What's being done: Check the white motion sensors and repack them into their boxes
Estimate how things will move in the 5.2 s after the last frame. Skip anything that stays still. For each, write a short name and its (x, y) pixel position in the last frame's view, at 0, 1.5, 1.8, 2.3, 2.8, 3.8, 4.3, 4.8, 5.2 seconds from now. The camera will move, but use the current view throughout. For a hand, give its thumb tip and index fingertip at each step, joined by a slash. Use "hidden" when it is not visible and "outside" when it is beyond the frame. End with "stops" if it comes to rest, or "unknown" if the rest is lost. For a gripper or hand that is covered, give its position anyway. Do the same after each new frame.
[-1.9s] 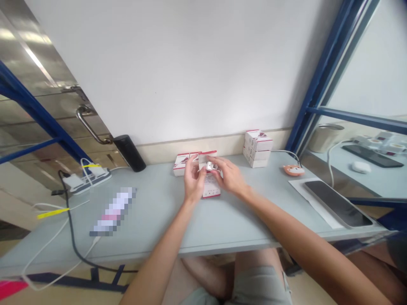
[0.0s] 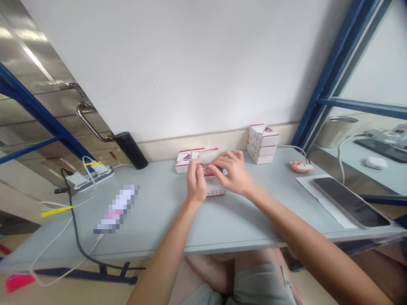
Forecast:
white and red sensor box: (214, 181) (213, 179) (214, 179) (213, 179) (214, 177) (203, 167) (181, 158) (182, 155) (182, 153)
left hand: (200, 165)/(205, 166) (207, 169)/(213, 169) (208, 168)/(213, 168) (209, 166)/(201, 158) (209, 166)/(211, 164) (181, 161)/(185, 162) unknown
right hand: (209, 167)/(210, 171) (222, 161)/(219, 164) (216, 167)/(217, 169) (220, 159)/(219, 155) (216, 162)/(218, 153) (210, 179)/(210, 159) (177, 168)/(174, 160) (185, 161)/(180, 152) (258, 140)/(268, 129)

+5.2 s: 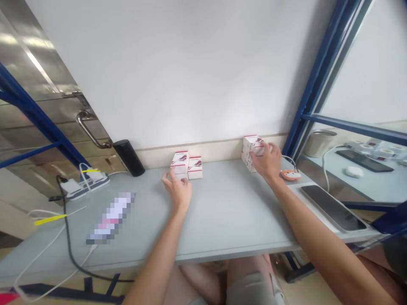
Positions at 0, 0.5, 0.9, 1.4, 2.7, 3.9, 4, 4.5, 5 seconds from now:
white and red sensor box: (259, 149) (218, 158) (223, 173) (219, 173) (213, 171) (212, 172) (212, 172) (211, 172) (215, 171)
left hand: (184, 180)/(175, 168) (214, 157)/(211, 154) (218, 182)/(223, 164) (214, 185)/(220, 167) (208, 182)/(221, 164) (209, 180)/(217, 164) stops
right hand: (252, 150)/(261, 140) (228, 164)/(230, 160) (221, 175)/(222, 159) (226, 174)/(226, 169) (221, 177)/(219, 172) (237, 164)/(232, 164) (229, 173)/(224, 172) (225, 173)/(228, 172) (237, 170)/(233, 166)

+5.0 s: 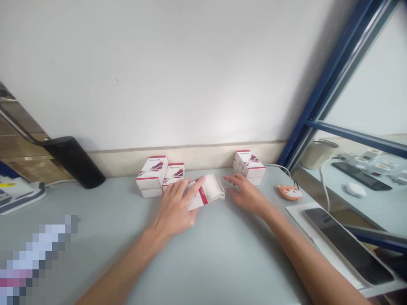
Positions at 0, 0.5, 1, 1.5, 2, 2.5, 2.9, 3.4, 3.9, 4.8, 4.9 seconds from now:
white and red sensor box: (200, 193) (197, 199) (193, 194) (207, 167) (213, 178) (208, 178) stops
white motion sensor: hidden hidden (218, 178) (257, 158) (242, 168) (209, 201) (209, 207) (198, 212) (196, 212) (198, 217) (199, 216)
clear plastic bag: hidden hidden (221, 177) (259, 157) (243, 168) (213, 198) (213, 200) (228, 169) stops
left hand: (193, 201)/(204, 179) (187, 202)/(213, 186) (196, 202)/(199, 176) (213, 179)/(211, 156) (213, 183)/(216, 164) (202, 202)/(211, 201) (196, 202)/(214, 207) (195, 201)/(208, 202) (191, 200)/(203, 203) (193, 206)/(207, 205) (193, 207)/(208, 205)
right hand: (229, 186)/(223, 180) (210, 200)/(212, 204) (238, 171)/(233, 175) (285, 155)/(280, 158) (260, 160)/(257, 165) (229, 174)/(222, 180) (218, 175)/(224, 175) (222, 149)/(227, 148) (223, 174)/(218, 177) (215, 188)/(219, 197) (213, 191)/(220, 200)

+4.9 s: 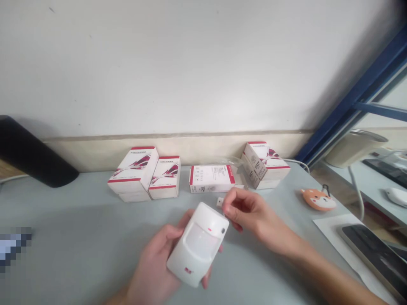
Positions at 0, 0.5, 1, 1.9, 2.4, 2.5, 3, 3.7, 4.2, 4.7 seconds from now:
white motion sensor: (198, 244) (201, 254) (205, 265) (208, 265) (207, 269) (207, 271) (205, 268) (205, 265) (200, 260) (197, 253)
left hand: (189, 227)/(211, 226) (192, 230)/(216, 240) (196, 235)/(223, 253) (196, 241)/(217, 245) (196, 247)/(214, 250) (196, 247)/(214, 248) (197, 246)/(214, 247) (196, 241)/(216, 248) (192, 236)/(215, 247) (188, 231)/(213, 250)
right hand: (221, 209)/(229, 218) (278, 160)/(273, 174) (340, 130)/(321, 148) (305, 151)/(314, 145) (318, 149)/(324, 149) (317, 150)/(323, 149) (308, 153)/(313, 152) (292, 158)/(300, 156) (267, 178)/(270, 171) (254, 198)/(249, 185)

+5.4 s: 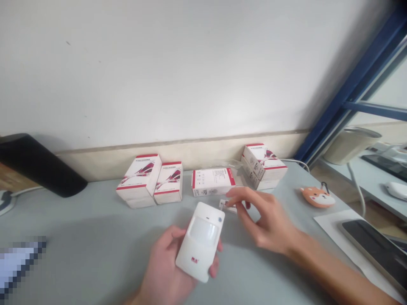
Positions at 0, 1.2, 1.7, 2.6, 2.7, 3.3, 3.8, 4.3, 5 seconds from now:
white motion sensor: (200, 241) (202, 238) (196, 232) (200, 235) (203, 236) (207, 239) (205, 239) (200, 236) (192, 225)
clear plastic bag: (235, 171) (235, 171) (235, 171) (235, 171) (235, 171) (235, 171) (235, 171) (230, 170) (220, 185)
left hand: (191, 226)/(212, 234) (190, 231)/(208, 223) (186, 223)/(206, 220) (192, 224)/(215, 224) (196, 227)/(216, 230) (196, 227)/(213, 229) (196, 222)/(213, 225) (193, 220)/(208, 220) (193, 220)/(202, 216)
right hand: (242, 209)/(228, 200) (233, 212)/(221, 207) (253, 190)/(243, 186) (226, 204)/(223, 217) (224, 202)/(224, 217) (226, 200)/(231, 215) (232, 202)/(232, 208) (218, 164)/(216, 162) (234, 188)/(229, 187)

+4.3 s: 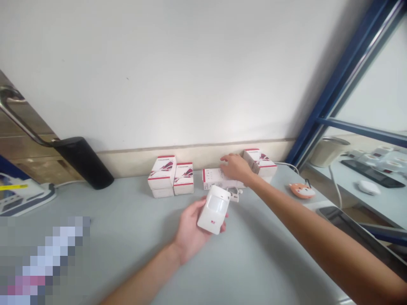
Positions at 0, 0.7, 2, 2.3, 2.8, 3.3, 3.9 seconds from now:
white motion sensor: (214, 210) (207, 203) (215, 210) (211, 207) (211, 206) stops
clear plastic bag: (233, 169) (226, 176) (232, 171) (231, 170) (225, 174) (224, 174) (215, 175)
left hand: (208, 199)/(219, 200) (208, 199)/(214, 198) (205, 206)/(214, 187) (202, 202)/(212, 185) (204, 203)/(218, 193) (209, 205)/(215, 192) (211, 198)/(212, 191)
right hand: (224, 164)/(222, 162) (237, 179)/(234, 178) (239, 182)/(236, 180) (240, 180)/(237, 179) (237, 184)/(232, 180) (232, 188)/(230, 191) (226, 201)/(222, 198)

